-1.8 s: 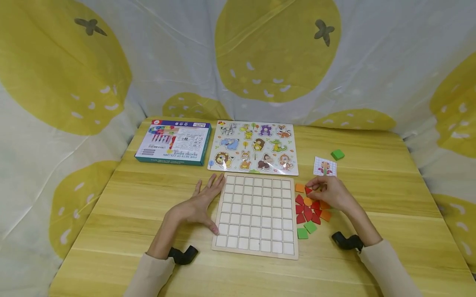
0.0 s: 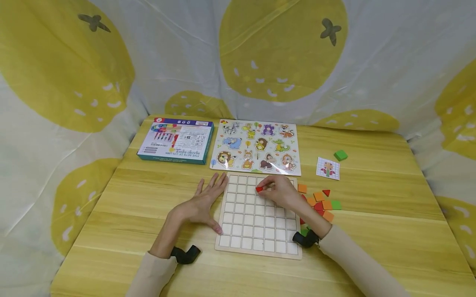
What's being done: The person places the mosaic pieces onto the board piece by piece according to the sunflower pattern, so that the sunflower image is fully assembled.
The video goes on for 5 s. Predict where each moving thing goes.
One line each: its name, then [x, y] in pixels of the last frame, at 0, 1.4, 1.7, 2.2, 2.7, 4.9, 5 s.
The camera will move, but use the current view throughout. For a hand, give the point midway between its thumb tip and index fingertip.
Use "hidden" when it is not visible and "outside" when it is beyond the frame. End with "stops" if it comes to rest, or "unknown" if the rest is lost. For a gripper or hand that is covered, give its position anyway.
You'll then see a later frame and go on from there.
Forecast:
red triangle tile: [260, 189] [259, 193] [267, 188] stops
right hand: [254, 192] [254, 197] [261, 192] stops

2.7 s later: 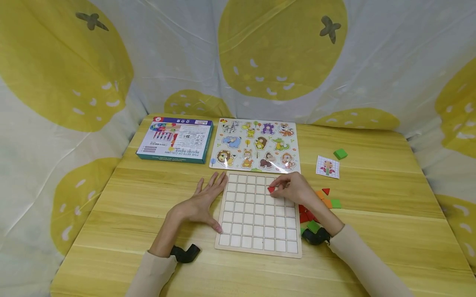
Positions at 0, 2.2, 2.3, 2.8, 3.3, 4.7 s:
right hand: [266, 192] [264, 191] [264, 191] [263, 191] [267, 188] [315, 192]

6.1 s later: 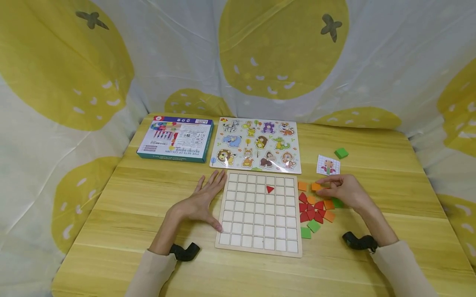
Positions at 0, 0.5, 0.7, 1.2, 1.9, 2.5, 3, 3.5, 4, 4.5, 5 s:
orange square tile: [316, 187] [272, 185] [261, 188] stops
red triangle tile: [327, 191] [327, 191] [327, 191] [327, 191] [327, 191] [327, 191] [326, 190] [326, 190] [321, 189] [317, 188] [276, 181]
right hand: [312, 189] [269, 188] [258, 191] [258, 190] [257, 190] [257, 187] [294, 178] [322, 188] [318, 191] [314, 190] [272, 184]

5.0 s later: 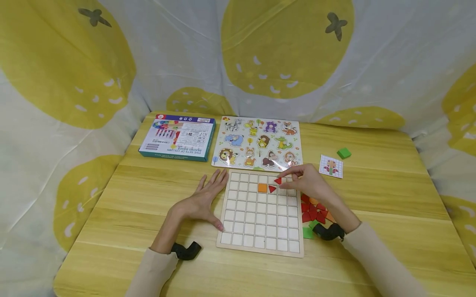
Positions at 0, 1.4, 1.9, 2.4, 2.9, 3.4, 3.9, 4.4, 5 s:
red triangle tile: [278, 181] [253, 187] stops
orange square tile: [305, 186] [305, 186] [305, 186] [305, 186] [305, 186] [305, 186] [305, 186] [306, 185] [281, 192]
right hand: [275, 183] [248, 188] [248, 188] [274, 181] [312, 190] [306, 188] [302, 187] [301, 188] [278, 195]

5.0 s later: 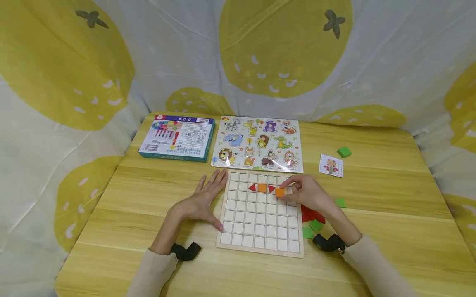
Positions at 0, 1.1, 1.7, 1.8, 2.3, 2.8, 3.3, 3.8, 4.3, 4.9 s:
orange square tile: [280, 192] [271, 198] stops
orange round tile: [314, 199] [314, 199] [314, 199] [314, 199] [314, 199] [315, 197] [316, 193] [311, 189] [270, 194] [264, 197]
right hand: [277, 195] [268, 200] [287, 191] [298, 190] [312, 200] [311, 196] [310, 195] [306, 192] [266, 197] [258, 198]

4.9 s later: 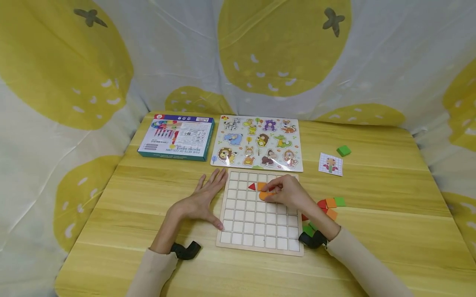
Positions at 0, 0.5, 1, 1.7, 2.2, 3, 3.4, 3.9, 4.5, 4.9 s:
right hand: [259, 197] [257, 198] [256, 197] [288, 190] [319, 201] [318, 206] [315, 205] [313, 202] stops

